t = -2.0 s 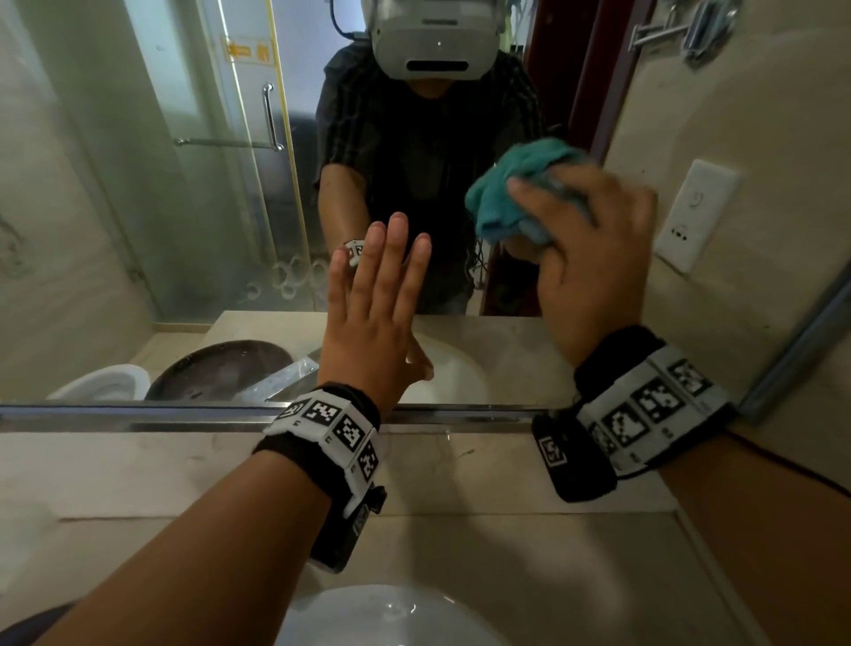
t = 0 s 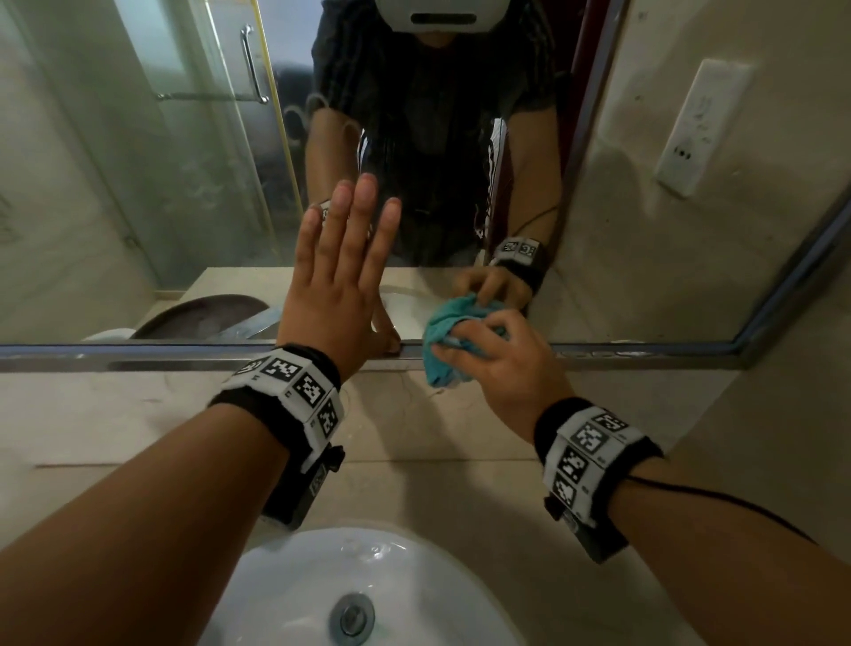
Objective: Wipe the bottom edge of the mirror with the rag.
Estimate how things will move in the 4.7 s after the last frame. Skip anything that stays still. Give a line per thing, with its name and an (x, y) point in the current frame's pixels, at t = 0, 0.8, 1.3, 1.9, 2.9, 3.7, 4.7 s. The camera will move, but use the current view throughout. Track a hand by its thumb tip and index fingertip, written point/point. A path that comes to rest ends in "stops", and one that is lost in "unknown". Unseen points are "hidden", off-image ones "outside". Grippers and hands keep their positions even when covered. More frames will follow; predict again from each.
teal and blue cleaning rag: (457, 341) (477, 342) (520, 342) (508, 339) (478, 341) (599, 339) (692, 336)
left hand: (403, 328)/(383, 203) (407, 346)/(384, 207) (402, 348)/(385, 208) (403, 350)/(384, 208) (442, 345)/(439, 222) (462, 348)/(464, 223) (462, 349)/(463, 223)
right hand: (462, 352)/(437, 343) (472, 361)/(466, 344) (530, 380)/(512, 358) (516, 363)/(498, 339) (494, 382)/(474, 352) (611, 369)/(601, 346) (705, 368)/(695, 343)

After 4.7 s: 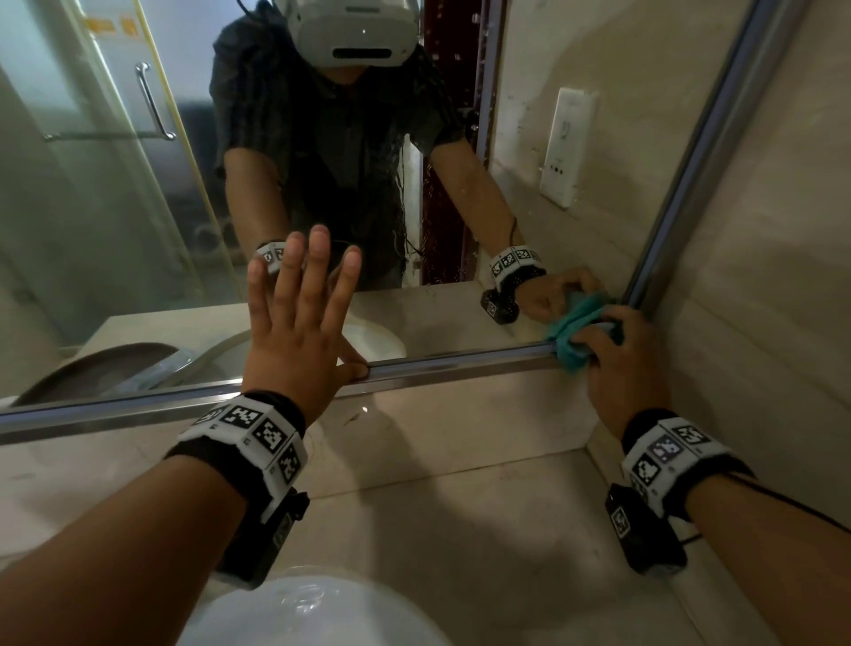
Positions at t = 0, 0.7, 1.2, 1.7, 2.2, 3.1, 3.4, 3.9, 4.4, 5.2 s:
teal and blue cleaning rag: (580, 332) (453, 187) (402, 238) (450, 201) (443, 185) (452, 304) (603, 245) (541, 273) (509, 338) (541, 352)
left hand: (368, 372)/(343, 248) (366, 370)/(344, 250) (366, 366)/(342, 251) (366, 370)/(340, 250) (363, 369)/(341, 251) (385, 364)/(390, 256) (389, 363)/(389, 249) (388, 362)/(388, 250) (389, 362)/(387, 249) (392, 363)/(397, 252)
right hand: (594, 359)/(583, 338) (458, 235)/(448, 185) (406, 287)/(382, 243) (466, 241)/(437, 186) (457, 215)/(445, 163) (469, 327)/(425, 298) (583, 273)/(589, 248) (561, 289)/(549, 257) (531, 363)/(519, 349) (561, 366)/(535, 334)

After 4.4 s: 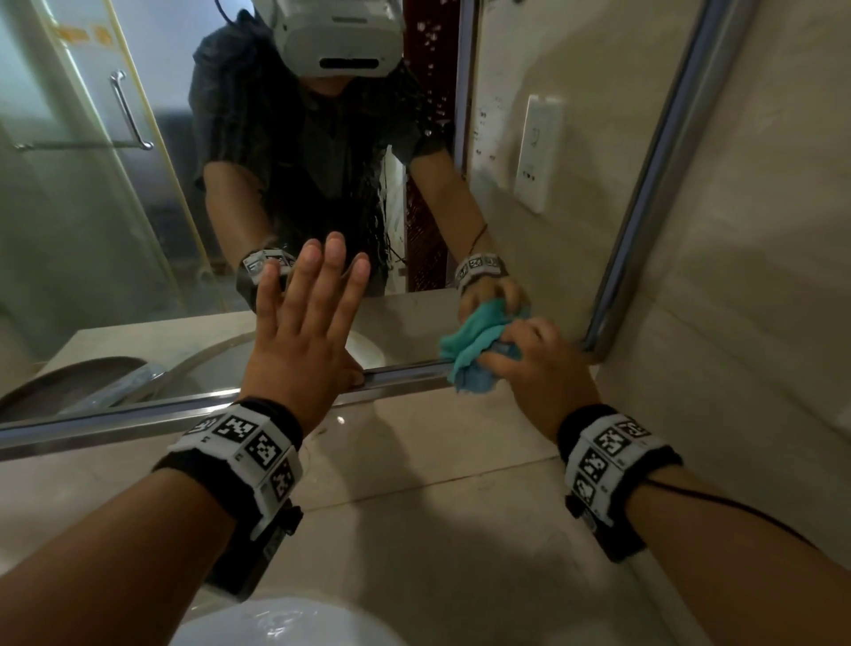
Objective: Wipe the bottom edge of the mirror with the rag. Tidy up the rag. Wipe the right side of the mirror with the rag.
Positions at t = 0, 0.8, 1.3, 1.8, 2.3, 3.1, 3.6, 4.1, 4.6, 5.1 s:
teal and blue cleaning rag: (480, 346) (511, 360) (478, 443) (454, 470) (426, 426) (419, 428) (465, 357) (479, 286) (489, 142) (424, 27)
left hand: (357, 373)/(347, 257) (357, 375)/(356, 260) (445, 457)/(450, 340) (390, 467)/(371, 409) (403, 367)/(377, 339) (414, 455)/(408, 337) (431, 371)/(410, 326) (448, 277)/(420, 258) (405, 226)/(378, 113) (337, 271)/(246, 52)
right hand: (503, 372)/(490, 357) (531, 374)/(504, 342) (493, 422)/(454, 403) (565, 368)/(505, 361) (474, 419)/(503, 369) (420, 354)/(423, 368) (483, 326)/(482, 295) (497, 233)/(493, 196) (494, 152)/(479, 83) (396, 76)/outside

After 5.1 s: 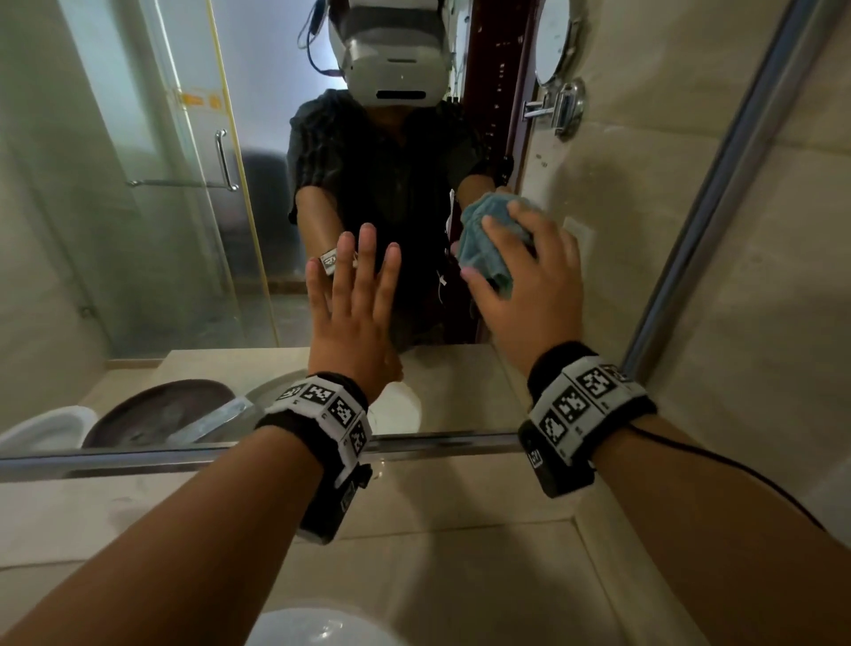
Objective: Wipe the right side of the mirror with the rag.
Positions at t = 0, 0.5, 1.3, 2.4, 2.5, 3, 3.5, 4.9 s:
teal and blue cleaning rag: (493, 244) (484, 246) (451, 297) (410, 318) (409, 385) (361, 319) (479, 277) (579, 293)
left hand: (411, 369)/(382, 248) (410, 370)/(382, 245) (404, 368)/(384, 249) (383, 394)/(371, 297) (380, 391)/(362, 298) (360, 377)/(315, 275) (424, 366)/(418, 264) (445, 374)/(427, 257)
right hand: (472, 270)/(488, 227) (501, 265)/(476, 229) (442, 320)/(442, 280) (415, 347)/(400, 314) (413, 423)/(386, 396) (370, 343)/(346, 318) (485, 291)/(475, 263) (585, 304)/(590, 277)

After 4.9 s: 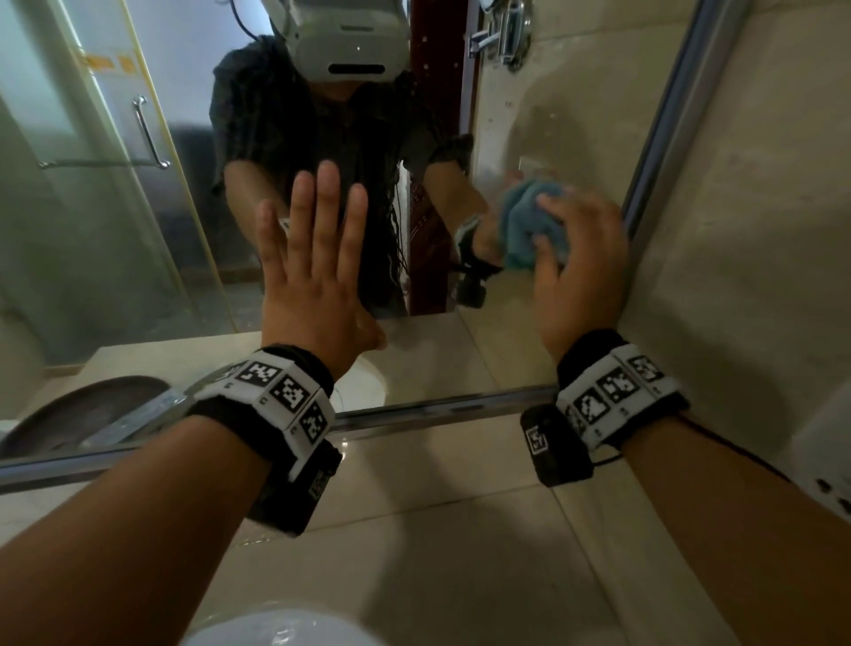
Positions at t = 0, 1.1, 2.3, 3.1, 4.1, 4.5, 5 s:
teal and blue cleaning rag: (535, 225) (562, 251) (415, 201) (409, 45) outside outside outside
left hand: (389, 336)/(346, 189) (390, 335)/(347, 198) (386, 216)/(349, 34) (369, 144)/outside (381, 155)/outside (385, 158)/outside (390, 171)/outside
right hand: (542, 237)/(545, 204) (570, 266)/(571, 240) (400, 242)/(395, 201) (420, 74)/(395, 17) (403, 60)/outside (530, 8)/outside (583, 18)/outside

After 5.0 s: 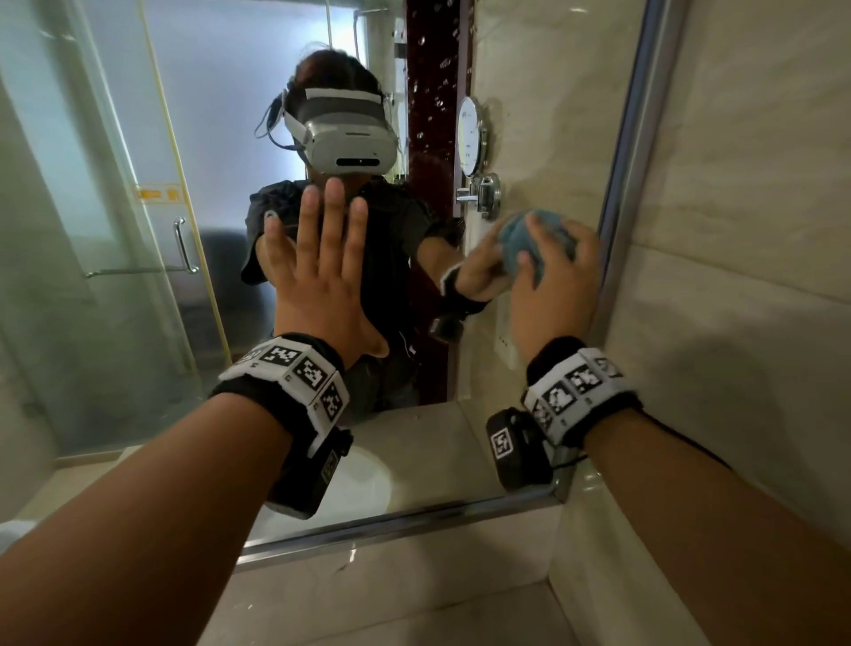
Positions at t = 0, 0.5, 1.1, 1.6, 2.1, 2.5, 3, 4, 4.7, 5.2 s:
teal and blue cleaning rag: (535, 244) (511, 295) (486, 345) (514, 342) (497, 251) (397, 56) (396, 47) (481, 58) (452, 139) (519, 127)
left hand: (396, 345)/(352, 199) (398, 346)/(350, 201) (400, 347)/(350, 202) (400, 351)/(352, 204) (383, 274)/(336, 149) (368, 250)/(290, 50) (372, 251)/(289, 53) (400, 211)/(318, 26) (414, 217)/(353, 19) (420, 220)/(350, 13)
right hand: (519, 257)/(525, 218) (507, 314)/(503, 277) (482, 365)/(467, 341) (513, 377)/(504, 344) (498, 273)/(491, 237) (394, 60)/(378, 13) (396, 71)/(376, 20) (465, 75)/(471, 26) (456, 174)/(437, 143) (533, 149)/(520, 98)

